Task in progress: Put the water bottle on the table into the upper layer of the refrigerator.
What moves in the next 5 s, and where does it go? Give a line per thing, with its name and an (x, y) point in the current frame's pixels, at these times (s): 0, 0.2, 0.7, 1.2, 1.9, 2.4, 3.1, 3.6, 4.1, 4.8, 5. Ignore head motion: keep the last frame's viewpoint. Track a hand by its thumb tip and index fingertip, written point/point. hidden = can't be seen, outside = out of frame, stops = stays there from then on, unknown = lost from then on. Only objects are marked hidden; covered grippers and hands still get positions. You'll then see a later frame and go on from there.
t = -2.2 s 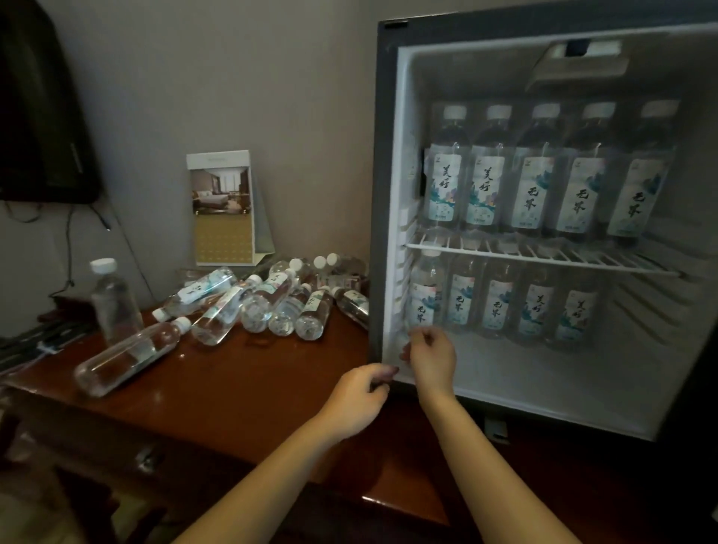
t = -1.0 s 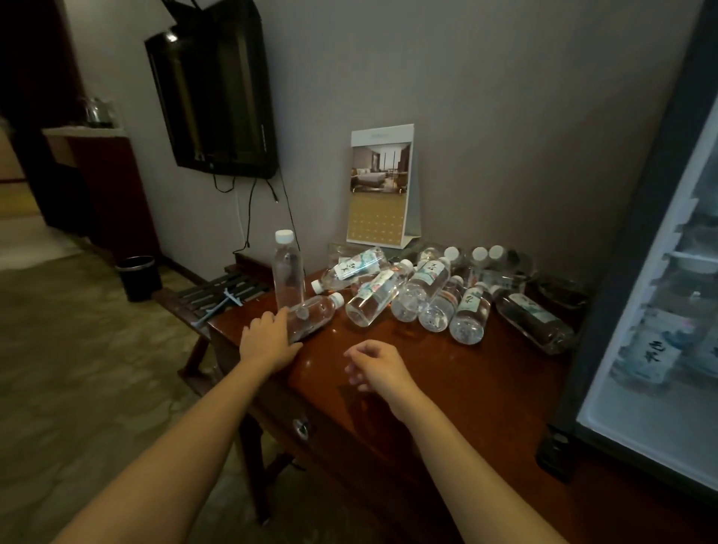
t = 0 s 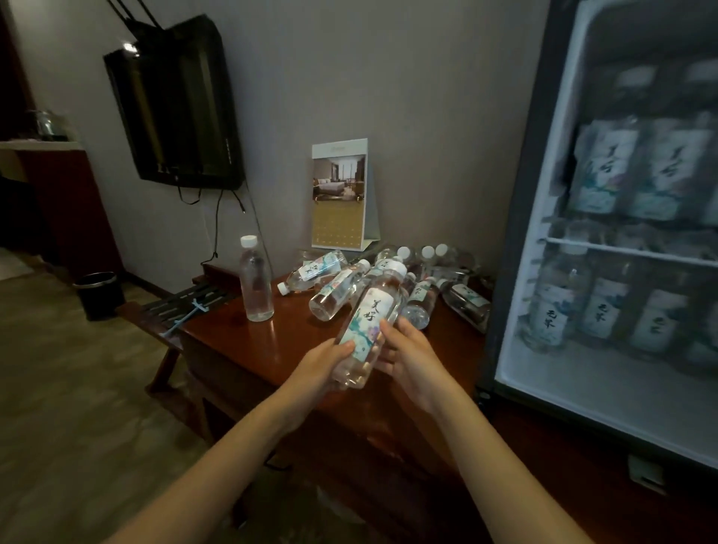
clear water bottle with white cap: (369, 325) (413, 327) (536, 357) (657, 351) (608, 310) stops
clear water bottle with white cap: (256, 280) (256, 280) (256, 280) (256, 280) (256, 280) (256, 280) (256, 280) (256, 280) (257, 281) (315, 307) (337, 317)
left hand: (358, 341)/(368, 342) (420, 346)/(414, 327) (550, 390)/(532, 353) (657, 385)/(658, 330) (579, 353)/(582, 316) (562, 366)/(576, 341) (293, 318)/(296, 297) (258, 291)/(210, 281) (273, 300)/(247, 288) (306, 352)/(308, 344) (329, 359)/(329, 353)
right hand: (376, 322)/(368, 315) (415, 325)/(421, 294) (518, 365)/(535, 321) (630, 364)/(653, 326) (592, 317)/(619, 300) (603, 327)/(630, 330) (343, 305)/(341, 313) (281, 322)/(285, 305) (272, 323)/(281, 287) (298, 320)/(322, 279) (319, 323)/(337, 292)

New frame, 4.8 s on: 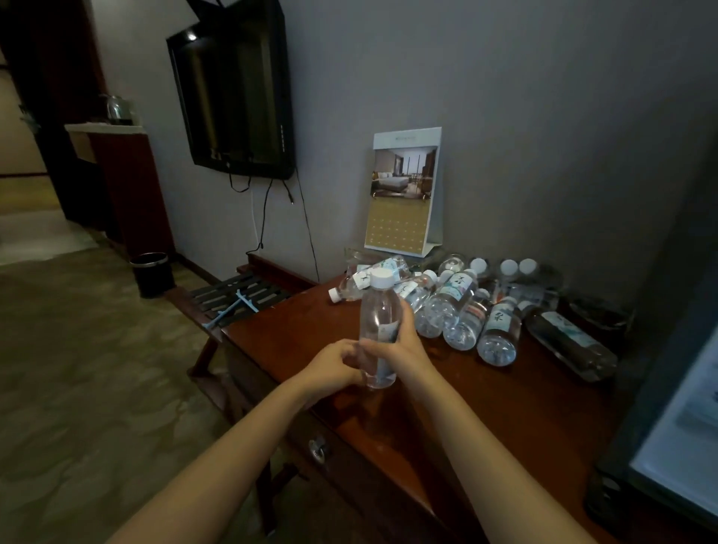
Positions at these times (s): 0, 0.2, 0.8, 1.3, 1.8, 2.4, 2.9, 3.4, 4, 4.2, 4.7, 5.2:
clear water bottle with white cap: (380, 330) (409, 348) (607, 451) outside outside outside outside stops
clear water bottle with white cap: (500, 332) (500, 332) (500, 332) (500, 332) (500, 332) (500, 332) (500, 332) (500, 332) (497, 335) (494, 360) (506, 422) (619, 460)
left hand: (366, 384)/(370, 375) (396, 400)/(398, 394) (631, 504)/(582, 430) outside outside outside (682, 452)/(656, 465) (457, 376)/(465, 390) (447, 376)/(451, 371) (467, 374)/(466, 362) (500, 415)/(469, 389) (624, 504)/(607, 408)
right hand: (361, 346)/(389, 296) (390, 357)/(411, 318) (626, 445)/(614, 404) outside outside outside (688, 470)/(672, 455) (495, 373)/(501, 337) (476, 356)/(481, 338) (479, 392)/(475, 366) (519, 429)/(517, 414) (620, 528)/(626, 420)

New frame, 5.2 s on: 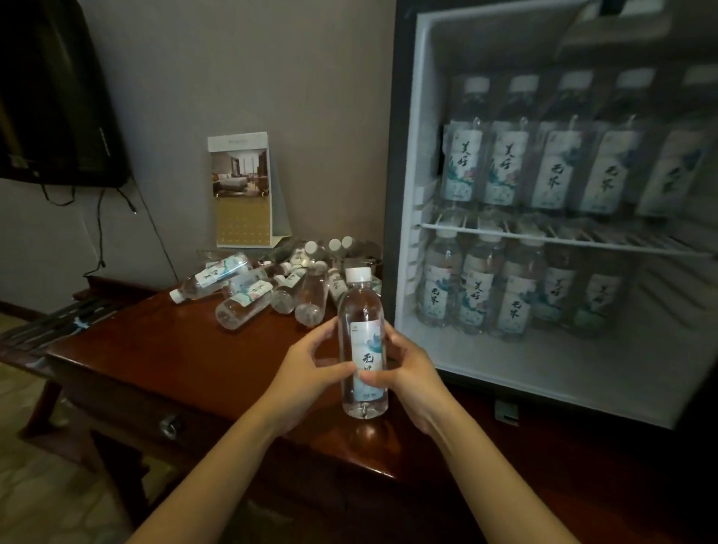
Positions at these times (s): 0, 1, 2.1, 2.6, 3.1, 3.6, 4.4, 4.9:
clear water bottle with white cap: (362, 345) (563, 308) (559, 299) stops
clear water bottle with white cap: (313, 296) (313, 296) (313, 296) (313, 296) (308, 307) (315, 300) (306, 305) (302, 307)
left hand: (357, 367)/(349, 314) (552, 337)/(552, 312) (440, 349)/(457, 344) (298, 341)/(313, 335) (287, 326)/(293, 313) (293, 321)/(304, 302) (299, 303)/(298, 296) (317, 319)/(307, 299)
right hand: (357, 382)/(366, 321) (548, 334)/(568, 311) (497, 301)/(484, 307) (322, 316)/(314, 323) (298, 316)/(309, 302) (307, 310)/(308, 296) (306, 329)/(323, 304) (298, 340)/(303, 287)

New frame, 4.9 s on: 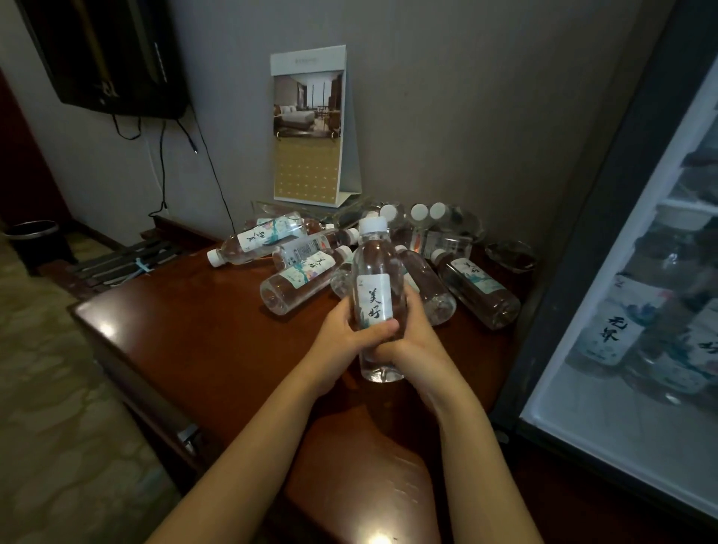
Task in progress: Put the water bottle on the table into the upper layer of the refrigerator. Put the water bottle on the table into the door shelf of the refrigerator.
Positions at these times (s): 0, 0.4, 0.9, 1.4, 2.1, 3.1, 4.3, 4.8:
clear water bottle with white cap: (377, 301) (357, 306) (403, 361) (560, 505) outside outside hidden hidden
left hand: (400, 329)/(387, 292) (392, 329)/(387, 297) (445, 409)/(425, 350) outside/(591, 476) outside outside (374, 353)/(399, 349) (371, 305)/(385, 287)
right hand: (369, 356)/(384, 275) (351, 360)/(377, 274) (391, 426)/(408, 334) outside/(545, 454) outside outside (426, 335)/(416, 317) (414, 300)/(452, 278)

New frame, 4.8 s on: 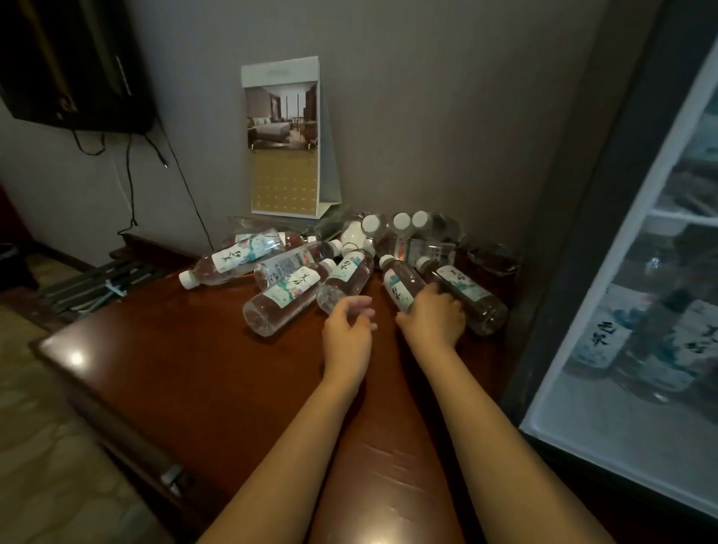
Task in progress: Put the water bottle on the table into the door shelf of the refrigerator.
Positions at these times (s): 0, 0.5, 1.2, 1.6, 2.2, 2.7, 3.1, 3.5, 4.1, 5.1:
clear water bottle with white cap: (404, 287) (386, 332) (557, 409) hidden hidden hidden hidden hidden hidden hidden
left hand: (360, 321)/(373, 302) (372, 342)/(373, 330) (543, 379)/(526, 313) unknown
right hand: (402, 312)/(439, 287) (375, 347)/(406, 351) (525, 506)/(550, 396) unknown

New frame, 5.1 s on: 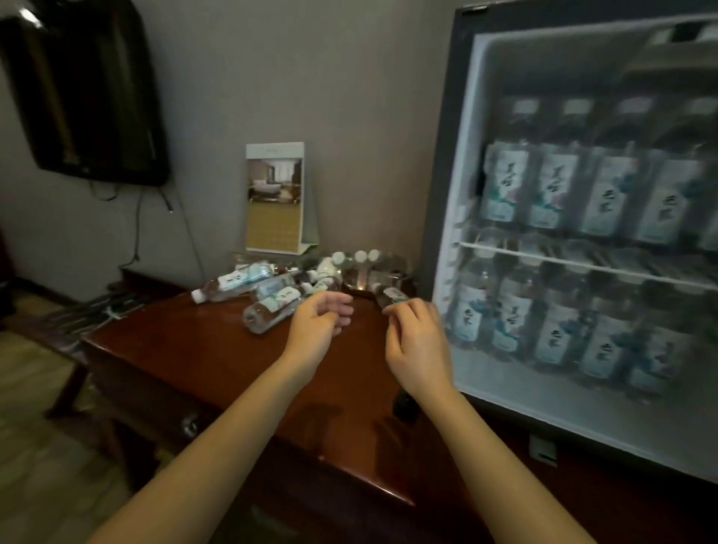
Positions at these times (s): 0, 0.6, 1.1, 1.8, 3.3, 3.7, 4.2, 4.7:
clear water bottle with white cap: (275, 307) (280, 300) (278, 316) (309, 362) hidden hidden hidden hidden
left hand: (333, 316)/(352, 302) (289, 307)/(269, 292) (278, 330)/(262, 316) (311, 396)/(295, 348) unknown
right hand: (393, 319)/(385, 316) (293, 317)/(287, 307) (280, 327)/(280, 321) (318, 329)/(360, 310) unknown

